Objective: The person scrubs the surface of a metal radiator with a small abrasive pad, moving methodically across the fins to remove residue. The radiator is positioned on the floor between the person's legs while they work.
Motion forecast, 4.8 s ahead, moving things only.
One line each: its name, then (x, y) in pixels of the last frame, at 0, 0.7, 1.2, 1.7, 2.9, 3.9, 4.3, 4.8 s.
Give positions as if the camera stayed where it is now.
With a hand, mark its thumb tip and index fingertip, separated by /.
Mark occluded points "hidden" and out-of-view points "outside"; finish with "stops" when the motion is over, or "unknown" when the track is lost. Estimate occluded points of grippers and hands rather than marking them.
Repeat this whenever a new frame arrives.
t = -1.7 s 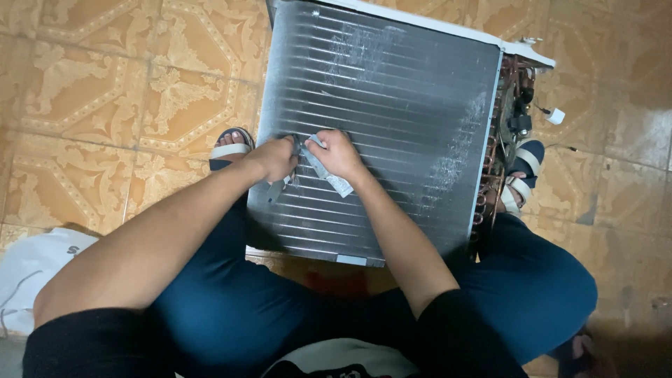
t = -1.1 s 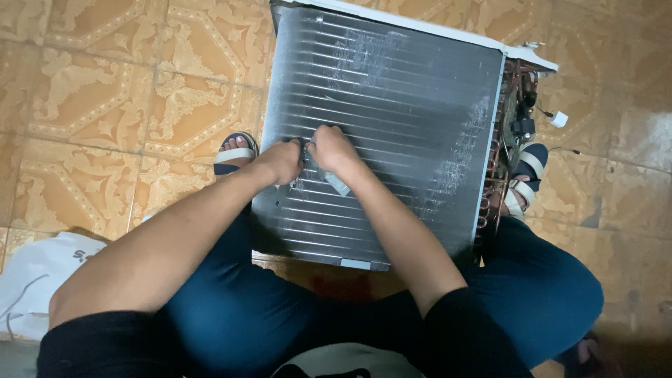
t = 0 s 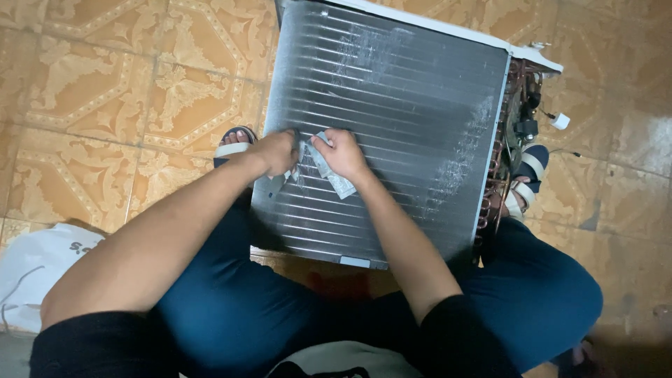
narrow gray metal blade: (279, 177) (280, 180) (284, 179) (286, 180) (277, 175) (290, 157) stops
right hand: (313, 141)/(327, 154) (312, 143)/(326, 154) (311, 141)/(321, 150) (309, 139)/(315, 145) (310, 146)/(321, 148) stops

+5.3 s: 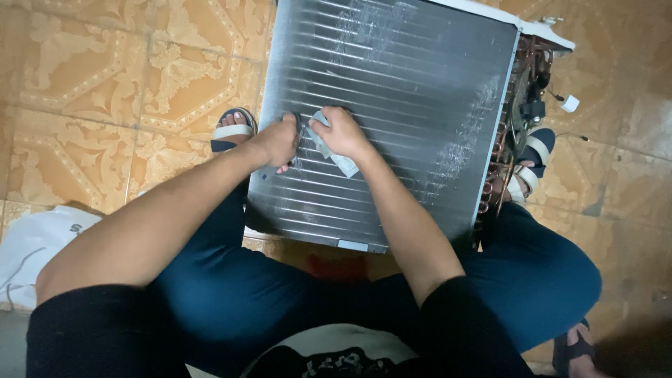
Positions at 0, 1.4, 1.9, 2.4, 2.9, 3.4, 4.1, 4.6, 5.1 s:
flat gray metal scraper plate: (332, 150) (329, 152) (329, 161) (326, 161) (327, 156) (326, 156) (321, 152) (391, 170) (413, 202)
narrow gray metal blade: (291, 143) (291, 142) (292, 142) (289, 142) (291, 141) (290, 143) (261, 162) (354, 228) (361, 245)
left hand: (295, 139)/(291, 136) (291, 143)/(289, 135) (290, 146)/(290, 136) (293, 141)/(289, 139) (294, 142)/(289, 136) (294, 141)/(289, 135) (285, 149)/(287, 137) (398, 254)/(394, 260) (422, 274)/(416, 258)
right hand: (313, 125)/(324, 132) (308, 128)/(319, 134) (310, 128)/(316, 133) (306, 126)/(309, 129) (308, 128)/(315, 133) (308, 129)/(317, 136) (308, 126)/(315, 131) (383, 172)/(387, 168) (390, 210)/(391, 204)

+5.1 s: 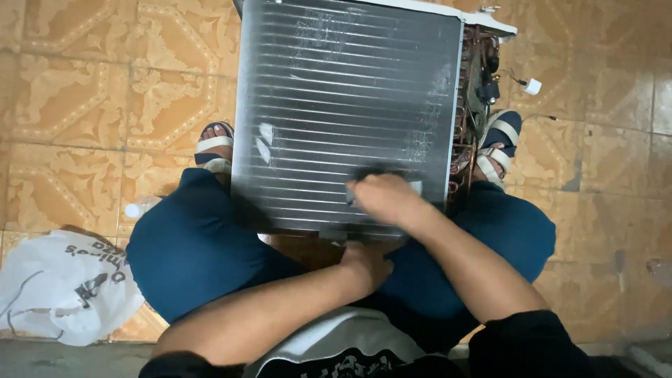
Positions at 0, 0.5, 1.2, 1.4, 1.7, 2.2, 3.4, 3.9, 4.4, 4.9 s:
flat gray metal scraper plate: (378, 191) (365, 197) (351, 201) (349, 201) (343, 201) (345, 212) (347, 200) stops
left hand: (400, 263)/(395, 248) (364, 275)/(375, 261) (368, 271)/(370, 257) (366, 271)/(369, 255) (362, 272)/(368, 257) (362, 280)/(376, 260) (360, 278)/(366, 266) (362, 273)/(368, 256) (364, 272)/(374, 254) (368, 267)/(373, 254)
right hand: (356, 201)/(358, 197) (351, 207)/(351, 208) (353, 209)/(345, 204) (357, 208)/(350, 204) (362, 209)/(347, 195) (363, 228)/(344, 200) (353, 212)/(356, 195) (354, 210)/(358, 196) (351, 211)/(357, 200) (351, 213)/(360, 205)

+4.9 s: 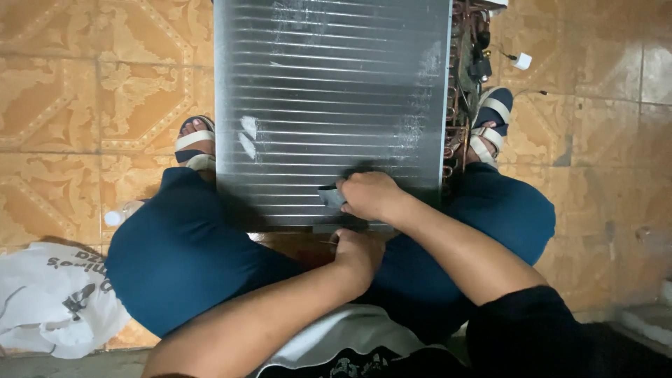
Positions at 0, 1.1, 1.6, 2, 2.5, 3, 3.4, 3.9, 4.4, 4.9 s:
flat gray metal scraper plate: (336, 196) (358, 204) (353, 198) (354, 199) (362, 173) (405, 142) (428, 153) (402, 155) (375, 191) (398, 157)
narrow gray metal blade: (335, 239) (311, 232) hidden hidden hidden hidden hidden hidden (344, 208) (314, 198)
left hand: (363, 261)/(368, 246) (337, 248)/(341, 236) (330, 233)/(336, 224) (339, 242)/(336, 239) (332, 232)/(330, 228) (327, 230)/(322, 224) (325, 235)/(319, 231) (321, 240)/(321, 233) (327, 231)/(333, 193) (329, 233)/(334, 211)
right hand: (343, 207)/(353, 198) (380, 205)/(373, 191) (376, 199)/(365, 188) (377, 196)/(366, 189) (379, 170)/(377, 173) (443, 164)/(427, 154) (451, 164)/(444, 160) (418, 168)/(431, 170) (390, 199)/(399, 198) (425, 174)/(415, 159)

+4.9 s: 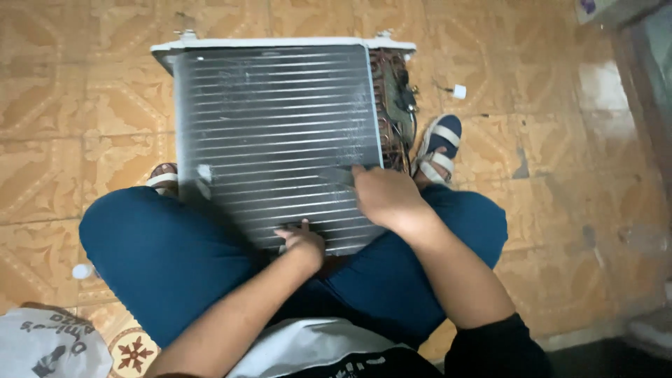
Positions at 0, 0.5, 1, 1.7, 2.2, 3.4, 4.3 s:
flat gray metal scraper plate: (342, 176) (345, 182) (339, 189) (263, 172) (274, 167) stops
narrow gray metal blade: (292, 231) (321, 250) (252, 196) (220, 187) (220, 182) (224, 186) (212, 180)
left hand: (308, 261)/(313, 241) (308, 275)/(316, 240) (257, 220)/(243, 188) (218, 199)/(214, 188) (214, 197)/(213, 188) (218, 198)/(220, 194) (209, 190)/(209, 191)
right hand: (365, 186)/(360, 177) (356, 190)/(359, 182) (341, 205)/(354, 180) (253, 181)/(251, 168) (273, 174)/(283, 154) (264, 177)/(279, 147) (265, 180)/(280, 155)

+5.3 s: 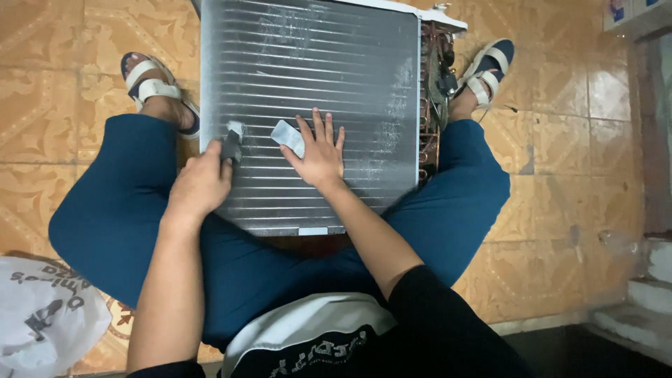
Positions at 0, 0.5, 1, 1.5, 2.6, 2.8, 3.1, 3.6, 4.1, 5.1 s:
flat gray metal scraper plate: (291, 139) (294, 139) (268, 154) (268, 167) stops
left hand: (225, 163)/(220, 156) (220, 164)/(207, 145) (228, 168)/(221, 154) (233, 169)/(227, 160) (237, 176)/(230, 162) (236, 176)/(228, 160) (232, 178)/(226, 161) (230, 178)/(227, 162) (230, 177)/(228, 159) (233, 178)/(228, 165)
right hand: (280, 147)/(298, 118) (280, 154)/(301, 121) (263, 150)/(268, 142) (257, 163)/(260, 148) (257, 166)/(257, 152) (257, 165)/(255, 152) (253, 165)/(253, 151) (252, 161)/(254, 147) stops

